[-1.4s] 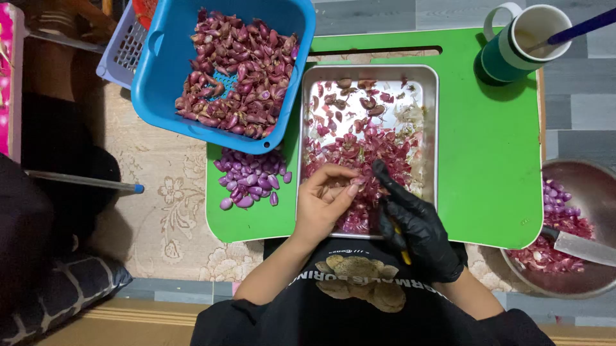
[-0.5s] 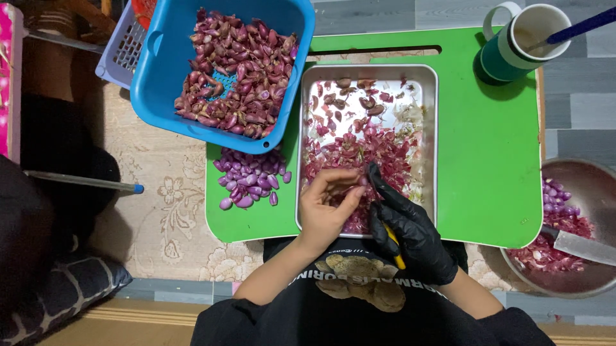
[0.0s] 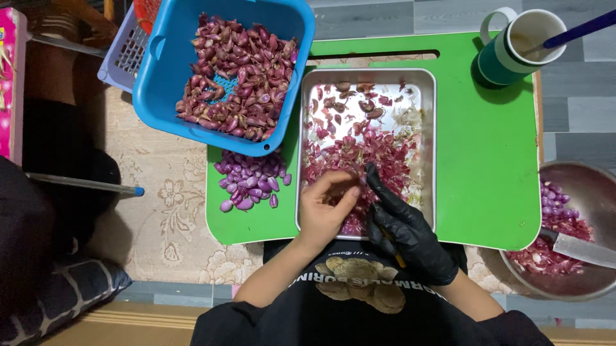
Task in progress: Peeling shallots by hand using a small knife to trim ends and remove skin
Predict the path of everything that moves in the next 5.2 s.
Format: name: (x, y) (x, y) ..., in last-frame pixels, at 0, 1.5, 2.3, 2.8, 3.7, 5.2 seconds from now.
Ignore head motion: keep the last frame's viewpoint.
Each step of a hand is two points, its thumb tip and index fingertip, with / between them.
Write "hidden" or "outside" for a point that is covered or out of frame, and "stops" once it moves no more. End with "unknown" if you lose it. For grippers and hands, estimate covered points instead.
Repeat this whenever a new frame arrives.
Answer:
small yellow-handled knife: (383, 225) (383, 219) (381, 208) (376, 208) (372, 216) (384, 218)
right hand: (373, 212)/(363, 184) (378, 203)/(368, 179) (377, 205)/(368, 185) (377, 210)/(374, 187) (372, 221)/(362, 199) (380, 213)/(374, 177)

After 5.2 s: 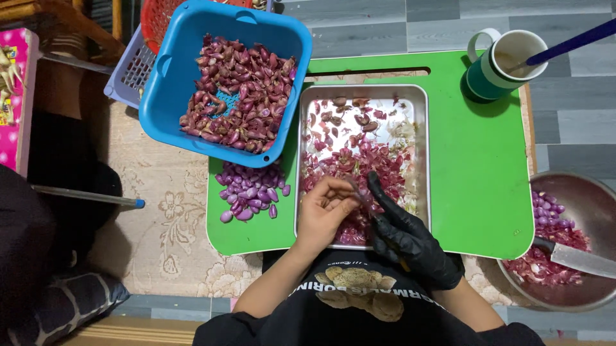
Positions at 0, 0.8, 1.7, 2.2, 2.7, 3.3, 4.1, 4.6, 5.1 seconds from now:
left hand: (357, 199)/(352, 185) (370, 210)/(360, 187) (360, 197)/(362, 186) (360, 197)/(358, 186) (359, 196)/(360, 187) (358, 195)/(358, 186) (359, 199)/(355, 187) (360, 201)/(354, 192) (366, 204)/(361, 195)
right hand: (376, 221)/(369, 187) (377, 218)/(368, 207) (378, 215)/(366, 195) (374, 219)/(364, 197) (373, 217)/(363, 193) (374, 217)/(364, 193) (372, 218)/(365, 193) (370, 221)/(365, 196) (380, 214)/(370, 200)

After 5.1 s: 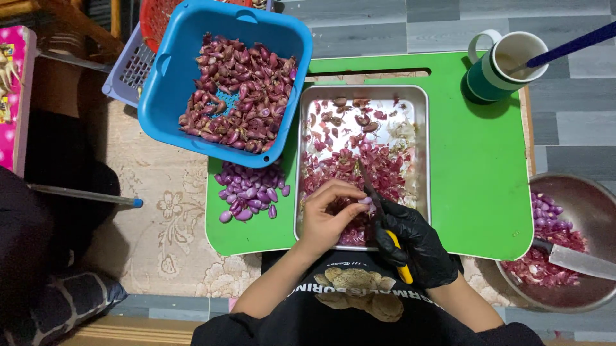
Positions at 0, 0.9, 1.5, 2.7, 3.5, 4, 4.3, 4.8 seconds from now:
small yellow-handled knife: (383, 223) (378, 223) (389, 220) (382, 225) (385, 221) (410, 201) (408, 207) (405, 210)
small purple shallot: (367, 203) (363, 198) (353, 189) (357, 193) (242, 181) hidden hidden hidden
left hand: (367, 205)/(362, 196) (364, 200)/(363, 187) (349, 192)/(351, 180) (355, 196)/(359, 184) (243, 183)/(241, 178) (254, 173)/(256, 171) (381, 308)/(391, 316) outside
right hand: (381, 215)/(370, 201) (371, 216)/(368, 199) (383, 208)/(380, 180) (377, 216)/(372, 187) (378, 212)/(373, 176) (405, 198)/(396, 176) (401, 204)/(391, 172) (397, 206)/(386, 176)

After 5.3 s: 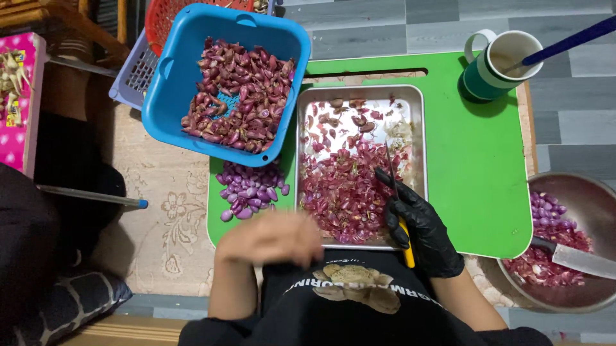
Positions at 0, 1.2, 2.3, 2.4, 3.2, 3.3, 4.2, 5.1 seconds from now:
small yellow-handled knife: (398, 206) (394, 218) (378, 205) (369, 213) (362, 213) (362, 209) (392, 212) (386, 218)
small reddish shallot: hidden (362, 175) (339, 171) (339, 175) (347, 197) (351, 198) (348, 190) hidden
left hand: (297, 254)/(313, 265) (351, 176)/(357, 173) (337, 176)/(337, 163) (338, 179)/(336, 166) (346, 197)/(344, 193) (353, 200)/(352, 195) (346, 197)/(352, 188) (347, 215)/(344, 193)
right hand: (391, 200)/(381, 180) (385, 208)/(377, 186) (373, 214)/(372, 186) (361, 217)/(362, 179) (356, 213)/(360, 187) (360, 209)/(363, 190) (387, 200)/(382, 173) (381, 207)/(377, 175)

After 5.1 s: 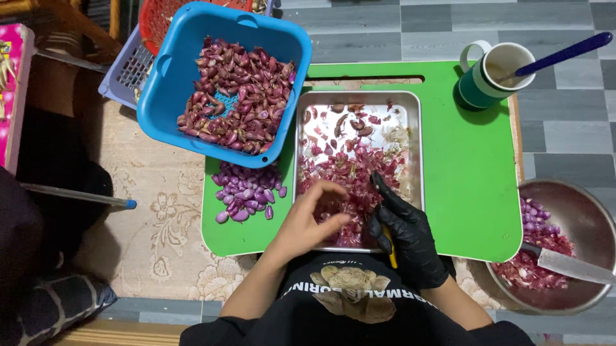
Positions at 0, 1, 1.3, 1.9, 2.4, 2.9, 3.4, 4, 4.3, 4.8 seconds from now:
small yellow-handled knife: (384, 221) (362, 220) (360, 221) (361, 219) (394, 212) (415, 205) (414, 202) stops
left hand: (348, 217)/(344, 195) (344, 205)/(348, 195) (344, 204)/(348, 195) (340, 202)/(342, 191) (306, 171)/(313, 160) (323, 175)/(331, 165) (325, 151)/(335, 144) (331, 143)/(331, 133) (339, 155)/(341, 147) (339, 227)/(343, 216)
right hand: (379, 209)/(375, 178) (361, 229)/(353, 201) (359, 231)/(351, 200) (354, 221)/(353, 198) (393, 197)/(390, 170) (411, 193)/(403, 174) (408, 193)/(402, 179) (407, 188)/(397, 181) (405, 188)/(394, 183) (407, 191)/(394, 177)

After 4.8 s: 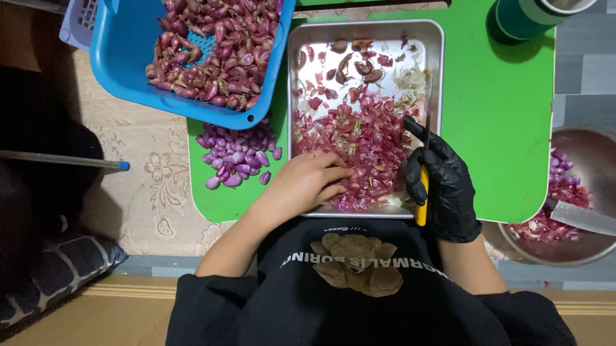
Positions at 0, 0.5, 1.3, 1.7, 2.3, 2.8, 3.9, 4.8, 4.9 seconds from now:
small yellow-handled knife: (425, 161) (426, 162) (426, 163) (422, 164) (425, 163) (423, 165) (380, 188) stops
left hand: (342, 191)/(346, 178) (343, 177)/(348, 166) (349, 163)/(350, 161) (361, 170)/(350, 175) (361, 177)/(354, 165) (355, 173)/(356, 158) (361, 164)/(353, 150) (355, 162)/(355, 164) (354, 163)/(356, 165)
right hand: (421, 150)/(407, 133) (422, 152)/(410, 129) (422, 151)/(410, 128) (419, 154)/(406, 129) (418, 147)/(405, 122) (418, 154)/(407, 131) (375, 191)/(369, 151) stops

